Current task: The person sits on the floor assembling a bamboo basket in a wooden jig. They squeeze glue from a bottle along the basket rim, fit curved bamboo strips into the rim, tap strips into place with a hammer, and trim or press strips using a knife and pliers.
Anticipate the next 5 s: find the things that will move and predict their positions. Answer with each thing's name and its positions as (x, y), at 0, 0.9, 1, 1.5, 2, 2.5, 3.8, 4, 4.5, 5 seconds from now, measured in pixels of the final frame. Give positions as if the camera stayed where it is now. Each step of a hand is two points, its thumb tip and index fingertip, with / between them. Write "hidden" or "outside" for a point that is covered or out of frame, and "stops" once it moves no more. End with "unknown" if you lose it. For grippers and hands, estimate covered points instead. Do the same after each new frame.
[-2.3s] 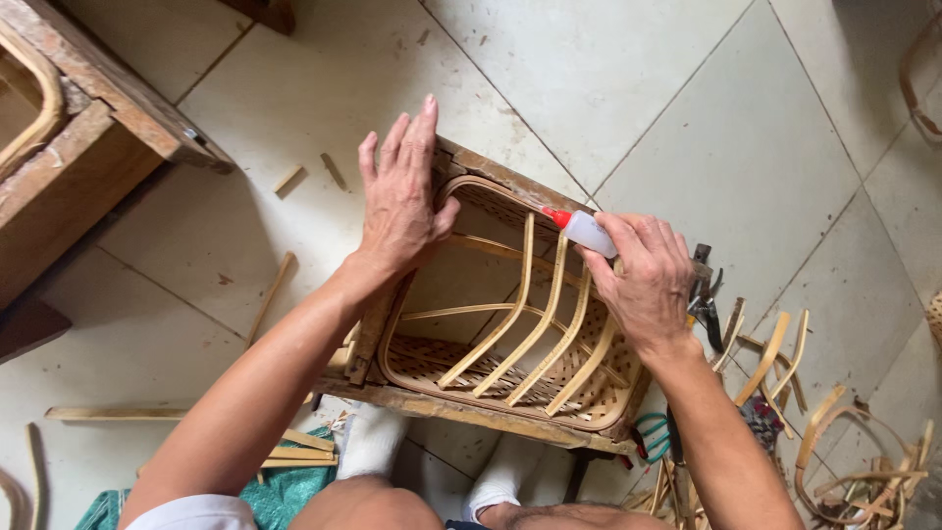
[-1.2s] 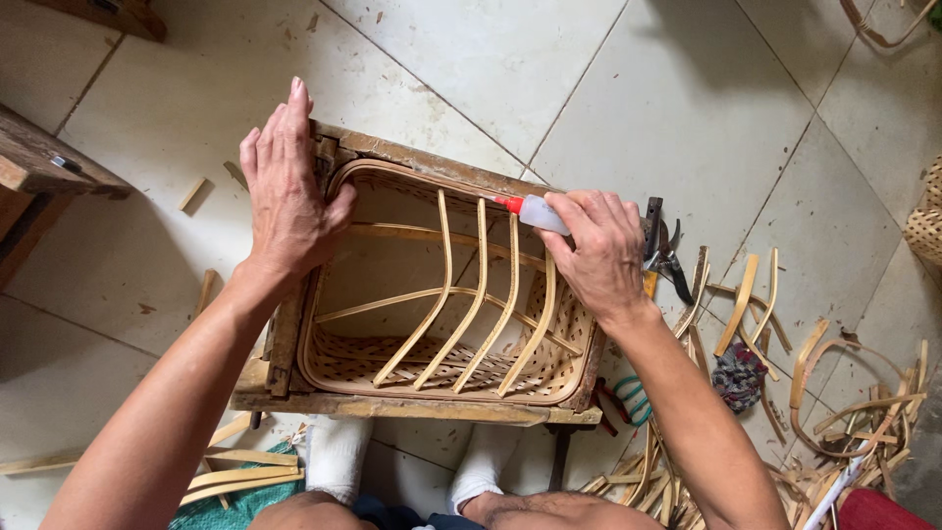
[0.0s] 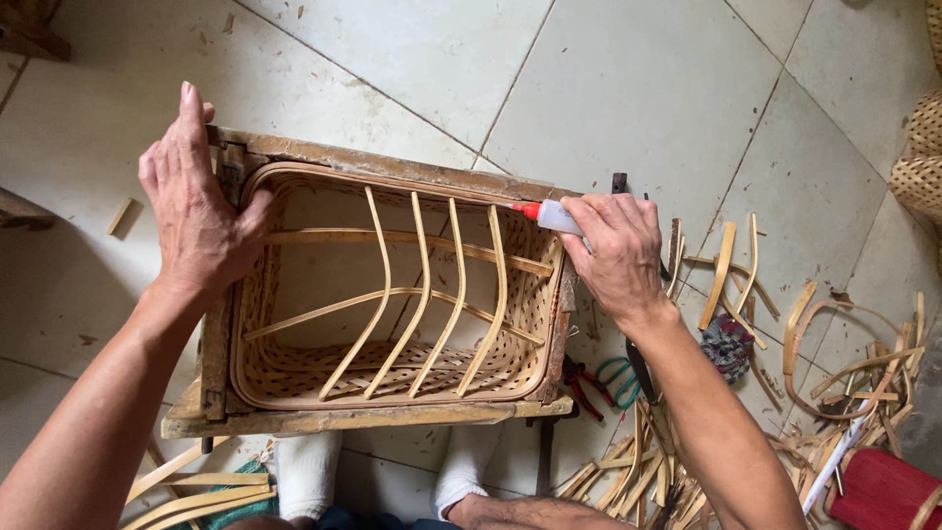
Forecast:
white glue bottle with red nozzle: (555, 216) (604, 238) (605, 266) (558, 318) (557, 350) (554, 382) (537, 424) (533, 412) (545, 409) (502, 404)
left hand: (256, 197)/(180, 102) (228, 196)/(158, 109) (223, 194)/(157, 109) (219, 200)/(161, 111) (230, 198)/(171, 110) (219, 198)/(168, 110) (258, 130)/(239, 55) (254, 180)/(198, 92) (205, 364)/(166, 299) (235, 381)/(192, 304)
right hand: (559, 234)/(565, 203) (604, 254)/(616, 228) (594, 281)/(614, 261) (556, 320)/(555, 328) (559, 351)/(557, 356) (551, 384)/(549, 389) (529, 443)/(547, 404) (534, 430)/(543, 392) (552, 425)/(555, 394) (509, 421)/(510, 386)

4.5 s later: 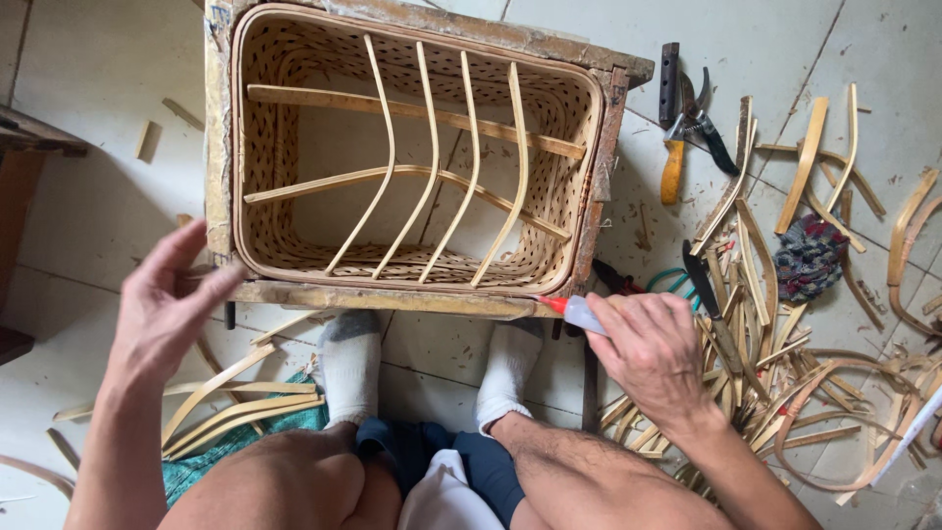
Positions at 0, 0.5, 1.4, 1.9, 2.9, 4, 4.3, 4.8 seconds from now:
white glue bottle with red nozzle: (583, 314) (534, 308) (496, 307) (544, 246) (606, 205) (552, 228) (477, 275) (515, 279)
bunch of curved bamboo strips: (244, 405) (244, 405) (244, 405) (244, 405) (238, 387) (260, 335) (180, 360) outside
left hand: (236, 275)/(198, 218) (267, 292)/(223, 224) (281, 291)/(225, 219) (297, 382)/(252, 336) (249, 402)/(229, 398) (279, 366)/(268, 364) (212, 374)/(197, 373) outside
right hand: (592, 331)/(592, 296) (543, 326)/(540, 287) (501, 329)/(498, 286) (544, 268)/(543, 228) (593, 231)/(609, 201) (539, 253)/(547, 214) (480, 302)/(478, 258) (507, 302)/(513, 261)

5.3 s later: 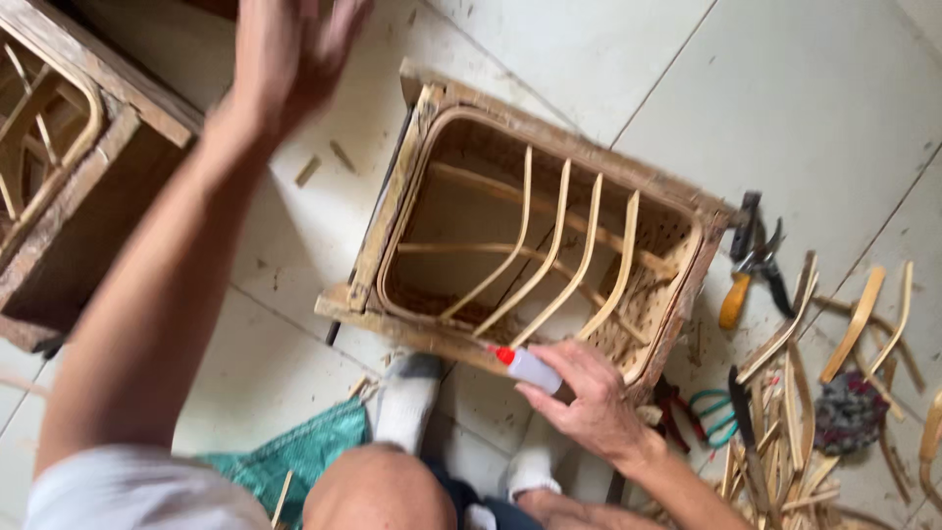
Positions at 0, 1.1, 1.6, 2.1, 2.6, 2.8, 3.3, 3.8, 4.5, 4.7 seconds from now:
white glue bottle with red nozzle: (531, 368) (518, 368) (546, 380) (568, 386) (505, 361) (507, 362) (489, 354) (496, 317) (424, 228) (423, 227)
left hand: (347, 41)/(340, 11) (372, 288)/(372, 252) (369, 287)/(369, 252) (366, 288)/(367, 249) (378, 299)/(379, 253) (380, 300)/(381, 254) (382, 300)/(384, 253) (384, 299)/(386, 254) (392, 289)/(391, 256) (392, 288)/(391, 255)
right hand: (523, 389)/(534, 352) (515, 385)/(522, 349) (549, 397)/(553, 363) (561, 405)/(569, 366) (505, 378)/(512, 343) (503, 378)/(510, 344) (485, 370)/(495, 338) (498, 332)/(499, 298) (448, 218)/(417, 198) (448, 220)/(418, 199)

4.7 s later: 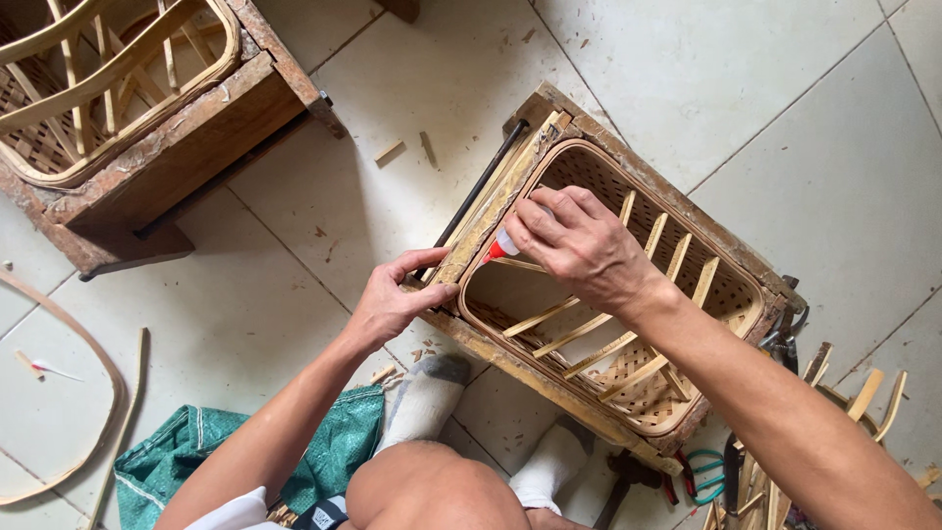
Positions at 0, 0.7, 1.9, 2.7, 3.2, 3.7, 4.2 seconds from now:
white glue bottle with red nozzle: (508, 240) (539, 198) (583, 134) (638, 212) (632, 195) (663, 221) (698, 253)
left hand: (450, 289)/(448, 255) (450, 292)/(447, 254) (445, 296)/(443, 258) (436, 294)/(431, 261) (439, 293)/(435, 261) (434, 294)/(430, 261) (418, 291)/(414, 258)
right hand: (533, 239)/(513, 213) (562, 189)/(541, 170) (600, 121)/(587, 107) (633, 233)/(652, 205) (631, 215)/(647, 187) (662, 239)/(678, 215) (694, 271)/(714, 244)

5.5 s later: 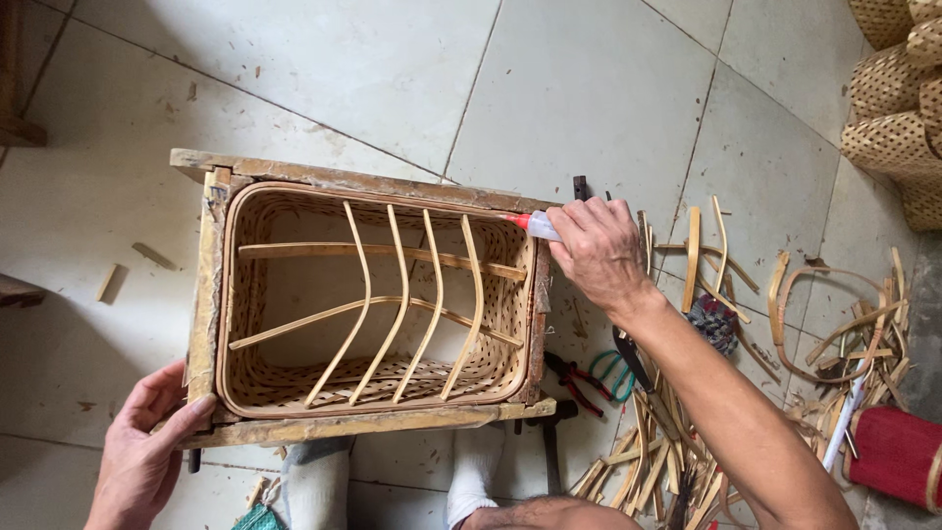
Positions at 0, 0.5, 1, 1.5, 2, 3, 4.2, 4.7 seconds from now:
white glue bottle with red nozzle: (542, 225) (540, 336) (536, 313) (539, 299) (536, 385) (544, 438) (517, 403) (497, 401)
left hand: (199, 401)/(188, 366) (184, 406)/(171, 369) (192, 406)/(179, 370) (199, 401)/(178, 366) (235, 435)/(129, 398) (249, 427)/(160, 381) (324, 400)/(330, 413) (346, 394)/(354, 409)
right hand: (554, 238)/(553, 211) (539, 336)/(537, 333) (532, 317)/(532, 326) (539, 300)/(535, 308) (533, 390)/(533, 394) (536, 450)/(542, 429) (525, 420)/(524, 385) (505, 417)/(502, 382)

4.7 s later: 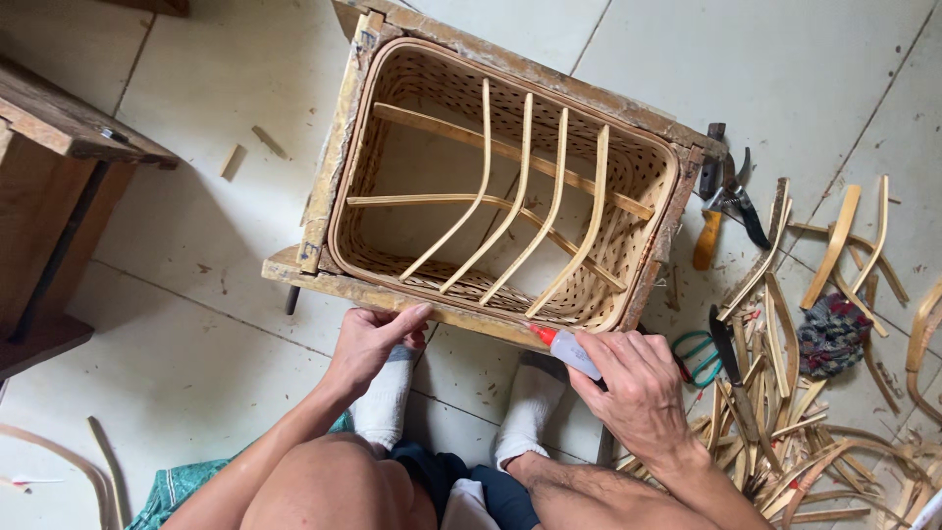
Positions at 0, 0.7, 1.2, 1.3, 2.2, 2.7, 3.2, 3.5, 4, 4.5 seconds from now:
white glue bottle with red nozzle: (573, 350) (535, 338) (506, 326) (492, 319) (587, 305) (619, 302) (613, 300) (613, 338) (526, 201) (378, 154)
left hand: (421, 310)/(425, 326) (434, 310)/(436, 321) (436, 312)/(442, 322) (436, 313)/(443, 321) (325, 311)/(331, 310) (267, 211)/(273, 206) (267, 220)/(270, 220) (271, 212)/(277, 213) (313, 212)/(323, 199) (308, 212)/(307, 192)
right hand: (577, 368)/(582, 332) (540, 357)/(545, 319) (510, 345)/(514, 307) (498, 338)/(501, 302) (581, 324)/(590, 292) (617, 307)/(608, 311) (615, 301)/(601, 308) (616, 341)/(604, 336) (531, 218)/(523, 179) (398, 148)/(365, 134)

